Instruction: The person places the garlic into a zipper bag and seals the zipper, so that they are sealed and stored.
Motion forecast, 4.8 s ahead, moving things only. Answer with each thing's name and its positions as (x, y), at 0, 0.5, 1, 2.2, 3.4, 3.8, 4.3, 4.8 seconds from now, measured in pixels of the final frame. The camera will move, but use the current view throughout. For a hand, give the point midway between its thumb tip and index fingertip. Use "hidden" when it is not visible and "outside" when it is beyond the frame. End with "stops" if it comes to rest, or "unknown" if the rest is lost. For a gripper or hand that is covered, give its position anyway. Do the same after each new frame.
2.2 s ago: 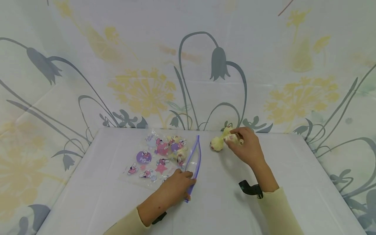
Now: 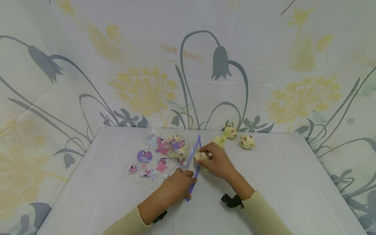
pale yellow garlic bulb: (201, 157) (199, 158) (195, 158) (184, 155) stops
right hand: (200, 156) (198, 157) (197, 157) (191, 155) (197, 153) (206, 145) (225, 133) (239, 131)

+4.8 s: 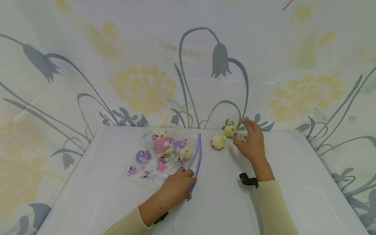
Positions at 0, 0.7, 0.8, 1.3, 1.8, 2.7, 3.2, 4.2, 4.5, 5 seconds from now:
pale yellow garlic bulb: (245, 139) (246, 139) (246, 139) (245, 138) (247, 138) (241, 133) (231, 136) (207, 153) (204, 156) (201, 155)
right hand: (240, 130) (248, 133) (249, 134) (246, 138) (249, 138) (244, 133) (234, 136) (210, 153) (206, 155) (202, 154)

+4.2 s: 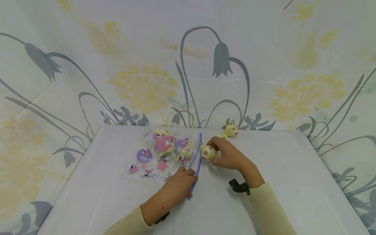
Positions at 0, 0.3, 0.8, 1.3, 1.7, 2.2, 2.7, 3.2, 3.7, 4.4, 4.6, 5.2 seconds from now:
pale yellow garlic bulb: (208, 152) (205, 155) (202, 154) (196, 154) (189, 153) (184, 148) (182, 147) stops
right hand: (211, 152) (207, 155) (202, 153) (198, 153) (195, 154) (193, 153) (191, 152) (195, 159) (210, 145) (215, 141) (217, 141) (219, 146)

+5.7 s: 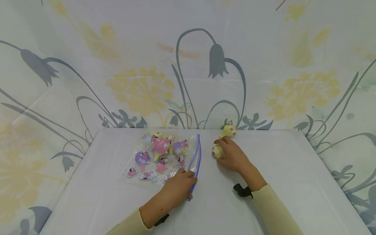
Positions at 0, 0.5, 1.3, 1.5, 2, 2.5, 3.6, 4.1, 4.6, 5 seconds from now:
pale yellow garlic bulb: (218, 151) (213, 153) (202, 157) (199, 158) (195, 158) (191, 159) (181, 157) (172, 157) (169, 156) (169, 156)
right hand: (218, 151) (212, 153) (200, 157) (197, 158) (193, 158) (193, 157) (187, 156) (182, 156) (187, 157) (199, 147)

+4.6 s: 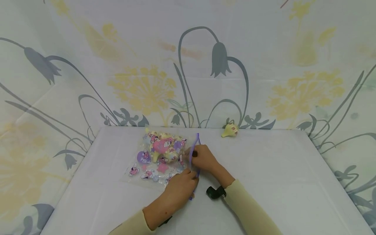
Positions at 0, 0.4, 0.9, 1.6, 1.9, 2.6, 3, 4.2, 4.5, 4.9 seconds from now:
pale yellow garlic bulb: (231, 131) (231, 131) (231, 131) (231, 130) (230, 130) (231, 130) (231, 133) (217, 153) (211, 159) (206, 161)
right hand: (189, 156) (200, 147) (220, 131) (233, 129) (233, 129) (235, 130) (235, 133) (219, 153) (213, 159) (208, 160)

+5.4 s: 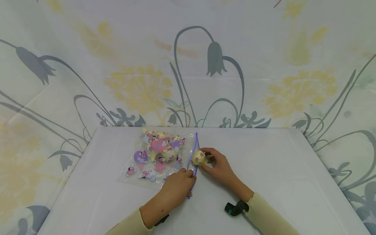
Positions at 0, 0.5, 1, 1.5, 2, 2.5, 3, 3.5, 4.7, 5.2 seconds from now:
pale yellow garlic bulb: (199, 158) (193, 156) (188, 152) (182, 153) (176, 150) hidden hidden hidden hidden hidden
left hand: (195, 187) (195, 186) (195, 186) (195, 186) (195, 185) (195, 184) (195, 184) (197, 185) (205, 189) (203, 197)
right hand: (201, 157) (195, 155) (192, 152) (188, 154) (183, 152) (183, 151) (183, 151) (195, 155) (205, 166) (206, 166)

